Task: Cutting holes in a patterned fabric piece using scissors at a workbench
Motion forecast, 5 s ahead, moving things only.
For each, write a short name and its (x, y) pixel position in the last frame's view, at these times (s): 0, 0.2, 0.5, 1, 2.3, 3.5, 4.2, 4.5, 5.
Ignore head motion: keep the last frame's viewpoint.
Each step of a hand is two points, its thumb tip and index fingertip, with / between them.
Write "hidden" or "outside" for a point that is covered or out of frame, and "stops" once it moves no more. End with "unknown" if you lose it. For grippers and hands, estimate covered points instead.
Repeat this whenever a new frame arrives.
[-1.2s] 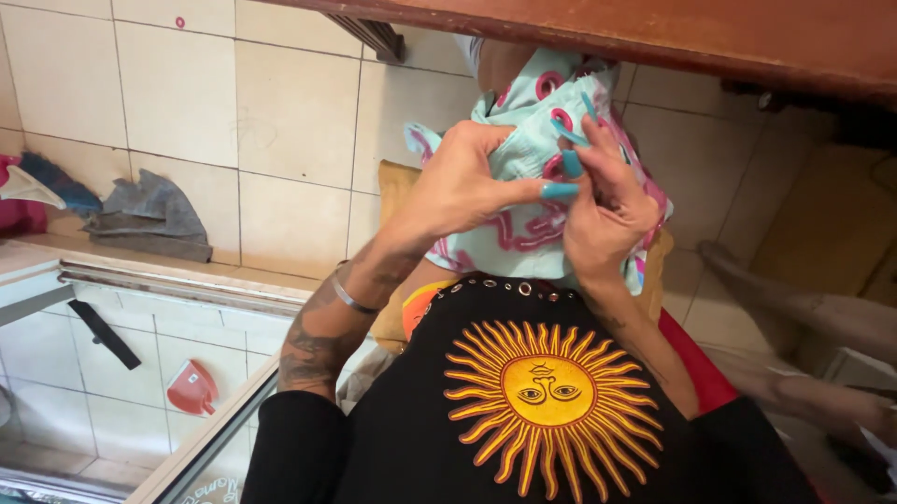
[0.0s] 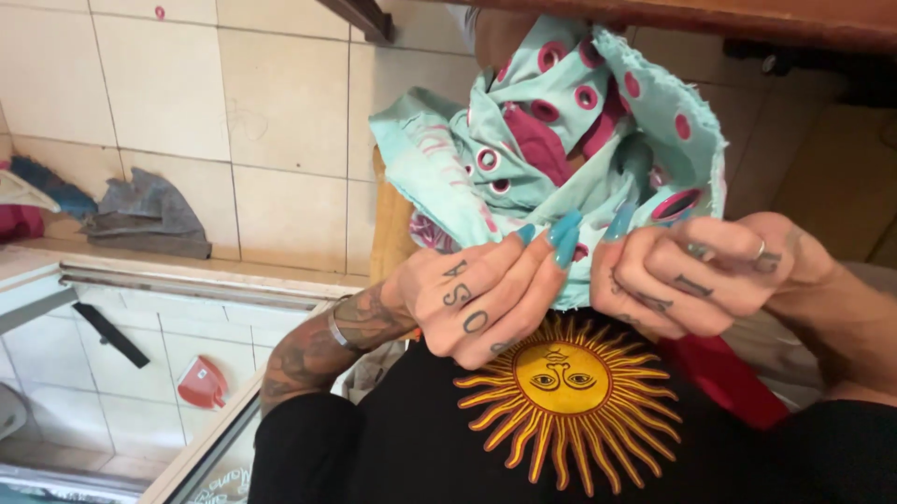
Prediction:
mint green fabric with pink eyelets: (554, 168) (560, 168) (563, 170) (554, 165) (546, 178) (555, 166) (585, 143) (582, 134) (571, 132)
left hand: (557, 277)/(555, 264) (556, 263)/(558, 251) (566, 250)/(556, 235) (535, 216)/(526, 243) (571, 307)/(548, 320) (578, 239)/(571, 263) (570, 191)/(579, 218) (584, 190)/(570, 216) (562, 175)/(556, 220)
right hand: (632, 265)/(633, 241) (654, 262)/(641, 241) (647, 257)/(672, 245) (645, 260)/(666, 252) (664, 245)/(619, 251) (633, 167)/(616, 194) (600, 192)/(588, 210) (601, 202)/(591, 217) (618, 182)/(606, 174)

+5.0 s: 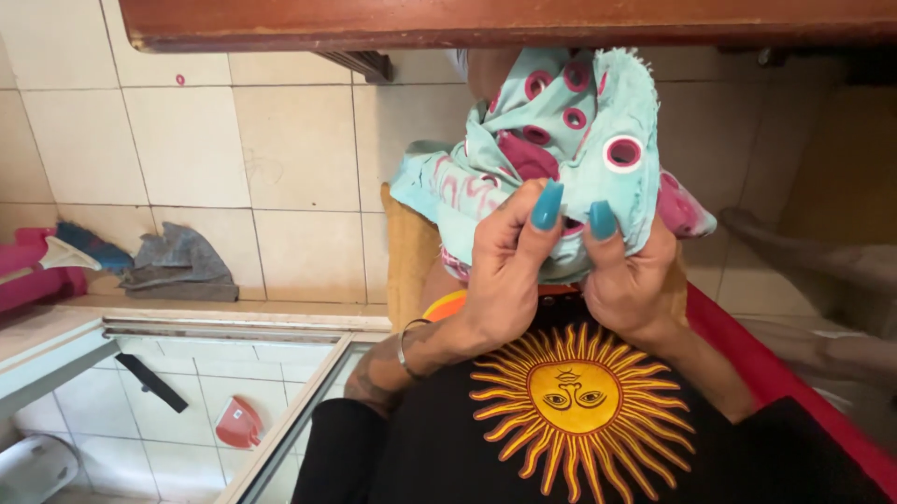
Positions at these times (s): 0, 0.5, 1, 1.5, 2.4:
mint green fabric with pink eyelets: (554, 168) (550, 166) (559, 174) (568, 176) (563, 185)
left hand: (548, 210)/(548, 250) (577, 249)/(565, 243) (563, 260)/(546, 253) (570, 254)/(561, 250) (498, 190)/(511, 217)
right hand: (606, 208)/(594, 201) (613, 213)/(600, 213) (597, 218)/(579, 205) (614, 209)/(596, 227) (573, 205)/(577, 255)

